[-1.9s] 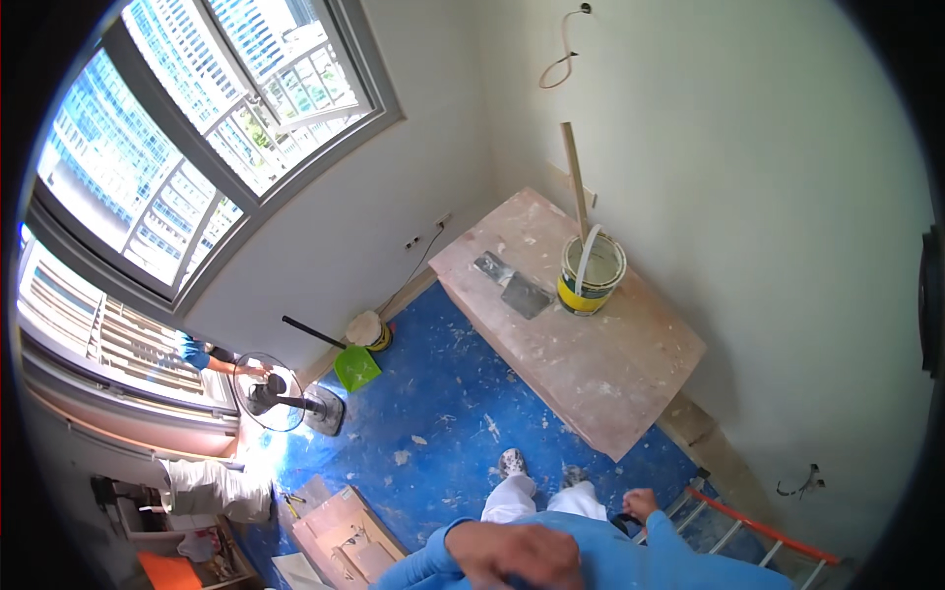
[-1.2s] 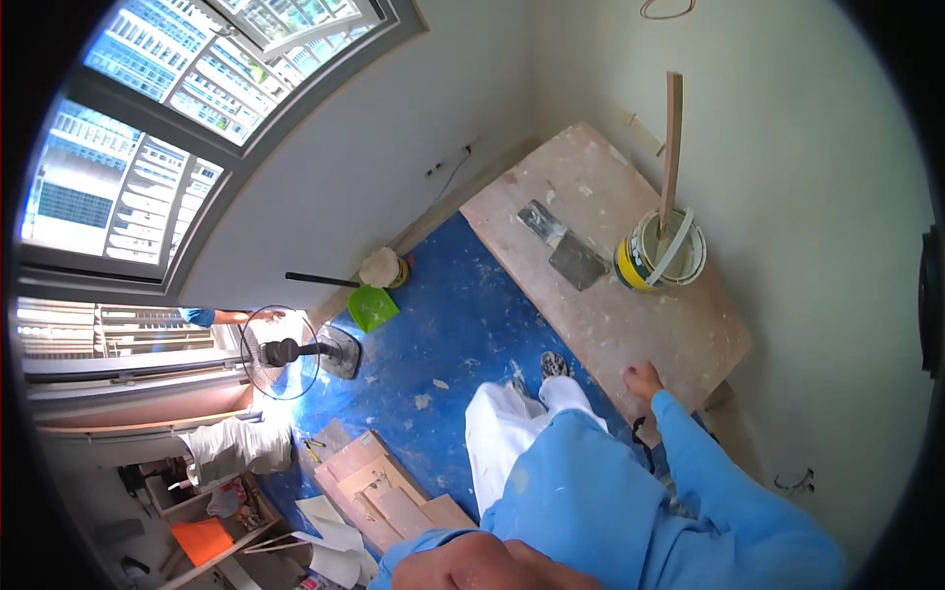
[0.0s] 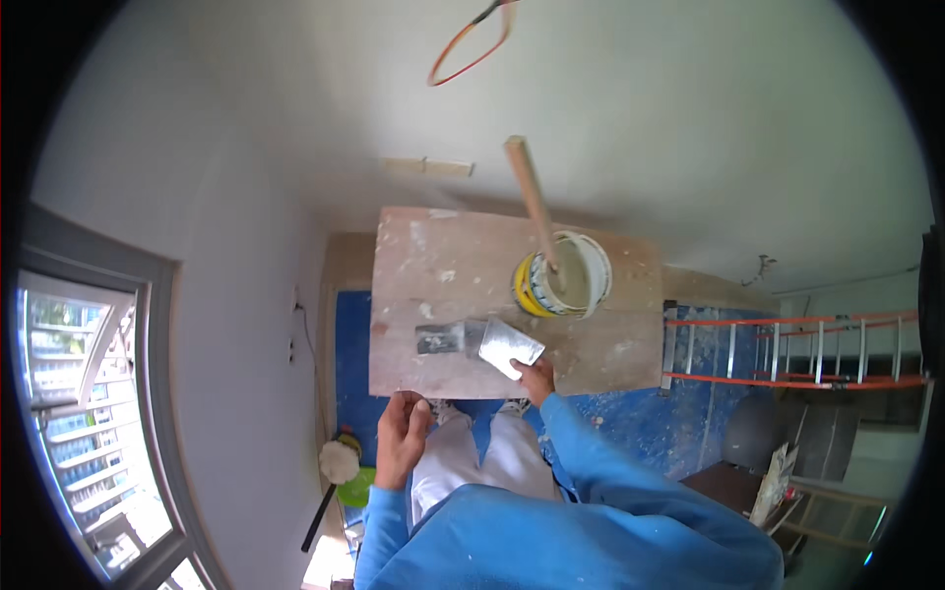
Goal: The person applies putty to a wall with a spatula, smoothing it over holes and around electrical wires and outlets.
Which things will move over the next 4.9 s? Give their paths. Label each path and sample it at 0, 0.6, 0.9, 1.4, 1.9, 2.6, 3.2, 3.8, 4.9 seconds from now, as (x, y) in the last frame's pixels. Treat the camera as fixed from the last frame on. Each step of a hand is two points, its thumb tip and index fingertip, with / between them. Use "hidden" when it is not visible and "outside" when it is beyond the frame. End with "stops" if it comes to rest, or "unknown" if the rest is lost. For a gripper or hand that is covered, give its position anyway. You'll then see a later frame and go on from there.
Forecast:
flat steel putty scraper: (509, 348) (608, 498) (594, 532) (703, 496) (732, 508) (577, 552) (659, 509) (712, 482) (761, 402)
flat steel putty scraper: (475, 339) (485, 335) (478, 342) (619, 435) (653, 455) (630, 454) (650, 441) (692, 423) (723, 401)
left hand: (428, 412)/(424, 408) (479, 348)/(448, 315) (474, 356)/(464, 346) (624, 421)/(624, 419) (655, 450)/(655, 446) (637, 439)/(630, 434) (659, 430)/(650, 435) (690, 426)/(680, 432) (726, 411)/(718, 407)
right hand: (511, 362)/(515, 357) (586, 492)/(587, 489) (579, 522)/(579, 526) (659, 495)/(665, 486) (683, 494)/(700, 475) (543, 548)/(547, 543) (634, 505)/(628, 506) (688, 488)/(683, 483) (748, 417)/(733, 419)

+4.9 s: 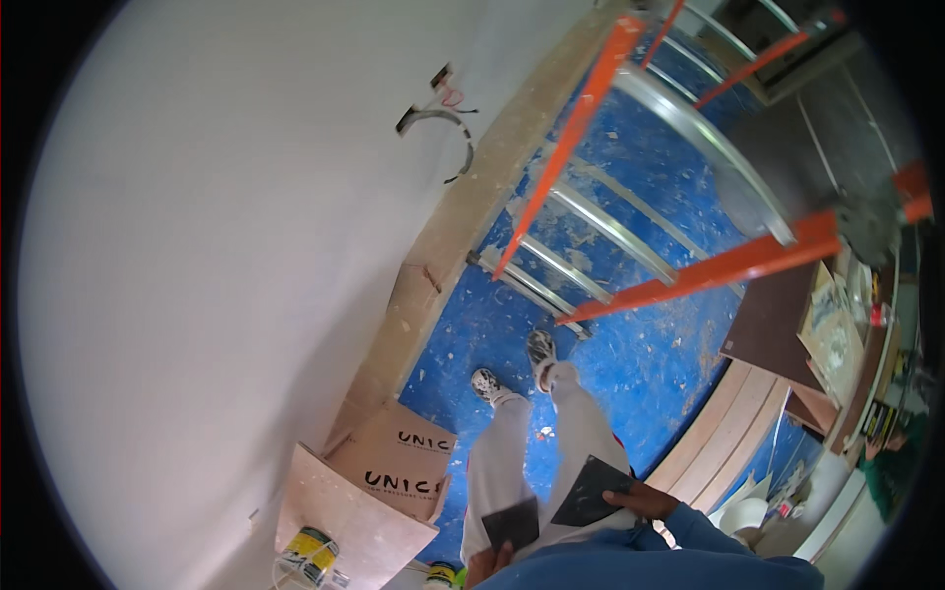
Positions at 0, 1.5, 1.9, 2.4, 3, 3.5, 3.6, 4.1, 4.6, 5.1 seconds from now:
flat steel putty scraper: (594, 493) (398, 305) (399, 296) (400, 281) (402, 265) (412, 249) (413, 253) (401, 316) (394, 324) (395, 307)
flat steel putty scraper: (512, 525) (394, 389) (396, 388) (395, 384) (395, 381) (396, 381) (395, 380) (394, 380) (392, 390) (395, 390)
left hand: (510, 551)/(498, 546) (389, 394)/(390, 398) (390, 393)/(391, 397) (390, 390)/(391, 395) (390, 387)/(390, 393) (390, 386)/(390, 393) (390, 386)/(390, 393) (389, 386)/(389, 393) (388, 396)/(389, 402) (389, 395)/(390, 400)
right hand: (604, 494)/(598, 480) (402, 298)/(390, 277) (404, 291)/(393, 270) (407, 278)/(399, 253) (410, 263)/(404, 236) (418, 244)/(412, 217) (420, 250)/(413, 223) (404, 310)/(394, 291) (397, 316)/(385, 299) (398, 300)/(387, 282)

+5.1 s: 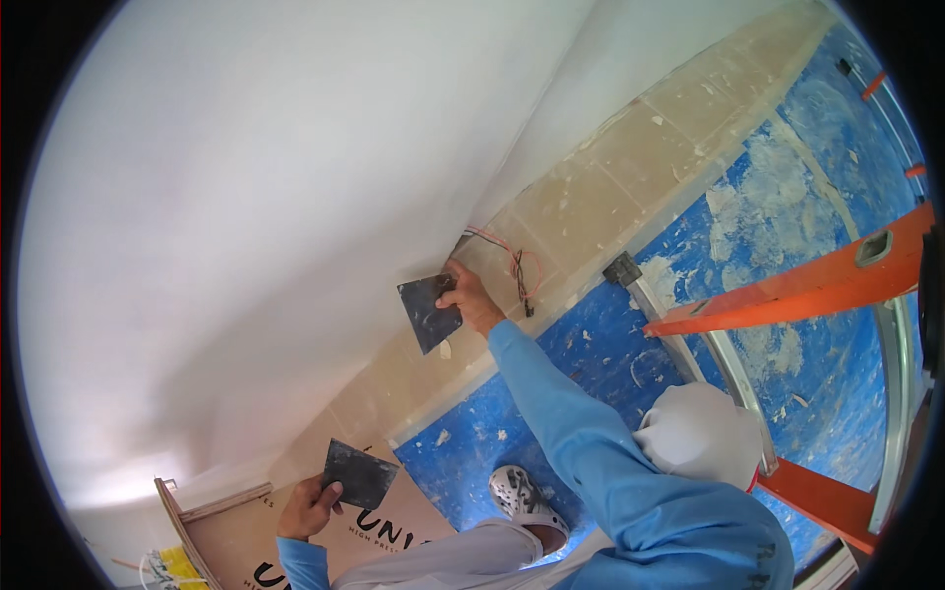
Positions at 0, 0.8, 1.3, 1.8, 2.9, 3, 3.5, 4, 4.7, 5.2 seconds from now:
flat steel putty scraper: (430, 311) (480, 260) (546, 346) (637, 346) hidden hidden hidden hidden outside outside
flat steel putty scraper: (359, 475) (359, 474) (443, 369) (412, 398) hidden hidden hidden hidden outside outside
left hand: (339, 485)/(344, 488) (340, 485)/(342, 489) (417, 373)/(421, 372) (394, 391)/(394, 378) unknown
right hand: (440, 301)/(433, 259) (498, 255)/(509, 189) (559, 341)/(615, 315) (651, 337)/(684, 291) unknown

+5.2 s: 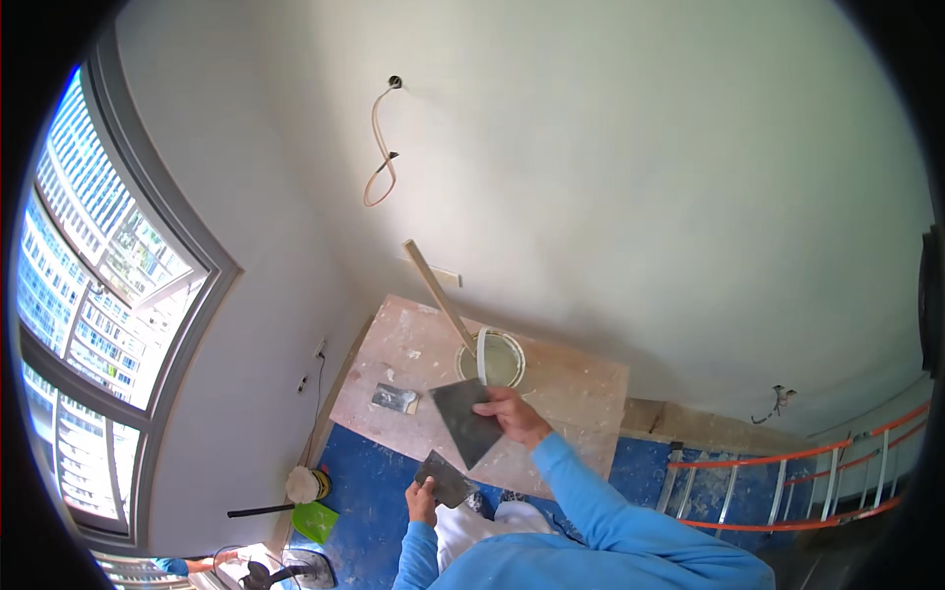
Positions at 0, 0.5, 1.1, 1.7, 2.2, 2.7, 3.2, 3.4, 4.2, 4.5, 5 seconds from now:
flat steel putty scraper: (467, 419) (560, 410) (462, 432) (549, 446) (503, 478) (572, 480) (604, 489) (559, 489) (558, 460) stops
flat steel putty scraper: (443, 479) (424, 447) (445, 429) (438, 437) (483, 464) (538, 452) (491, 478) (458, 473) (526, 492) (573, 494) (556, 466)
left hand: (430, 480)/(433, 475) (411, 449)/(414, 439) (427, 433)/(438, 435) (428, 439)/(431, 413) (476, 448)/(489, 438) (535, 443)/(536, 439) (481, 473)/(483, 464) (449, 454)/(451, 450) (512, 490)/(511, 494) (527, 505)/(537, 489) (515, 505)/(543, 480)
right hand: (484, 406)/(474, 400) (567, 401)/(569, 392) (459, 444)/(462, 440) (541, 456)/(551, 447) (513, 500)/(512, 462) (570, 489)/(576, 485) (614, 493)/(610, 492) (561, 493)/(559, 493) (539, 497)/(535, 493) (584, 499)/(578, 496) (569, 471)/(566, 471)

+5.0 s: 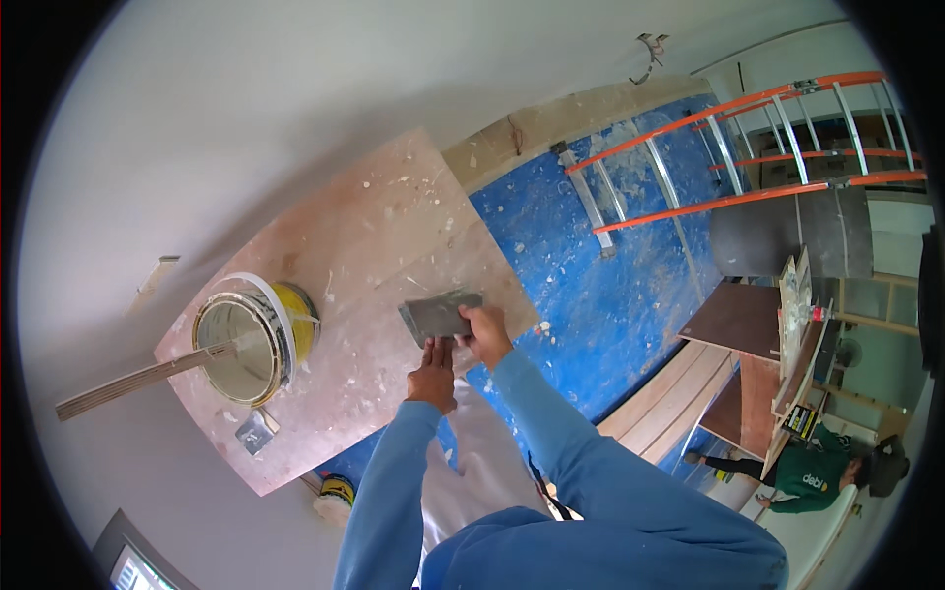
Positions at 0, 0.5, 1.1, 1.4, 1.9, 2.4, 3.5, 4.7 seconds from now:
flat steel putty scraper: (440, 319) (442, 317) (438, 310) (437, 309) (429, 319) (438, 315) (406, 422) (448, 322)
flat steel putty scraper: (442, 316) (440, 316) (449, 323) (431, 342) (426, 305) (519, 329) (471, 273) (440, 222)
left hand: (447, 399)/(446, 343) (450, 407)/(446, 343) (453, 407)/(448, 346) (450, 405)/(447, 359) (451, 396)/(451, 346) (443, 369)/(441, 323) (397, 435)/(396, 432) (450, 385)/(450, 339)
right hand: (461, 308)/(458, 310) (462, 307)/(461, 309) (463, 302)/(461, 308) (444, 322)/(443, 324) (444, 295)/(440, 298) (531, 329)/(525, 321) (486, 277)/(485, 274) (457, 227)/(455, 226)

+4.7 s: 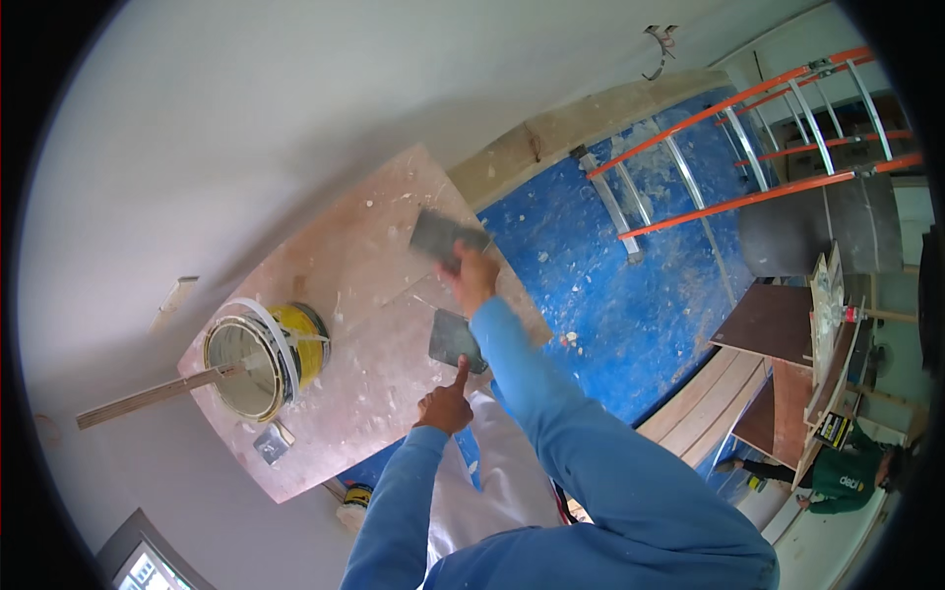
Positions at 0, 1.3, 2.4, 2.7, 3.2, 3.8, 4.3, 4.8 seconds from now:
flat steel putty scraper: (456, 341) (452, 344) (455, 340) (452, 344) (551, 361) (524, 408) (374, 436) (324, 450)
flat steel putty scraper: (446, 239) (470, 333) (466, 339) (596, 312) (602, 373) (534, 352) (411, 401) (375, 428)
left hand: (462, 404)/(462, 356) (473, 408)/(463, 390) (460, 359)/(417, 332) (454, 357)/(446, 344) (520, 360)/(526, 333) (491, 417)/(504, 388) (382, 453)/(385, 440) (317, 469)/(317, 467)
right hand: (462, 244)/(462, 242) (482, 342)/(475, 339) (508, 353)/(508, 345) (613, 325)/(604, 309) (631, 387)/(604, 363) (543, 369)/(537, 344) (428, 408)/(428, 411) (384, 428)/(382, 409)

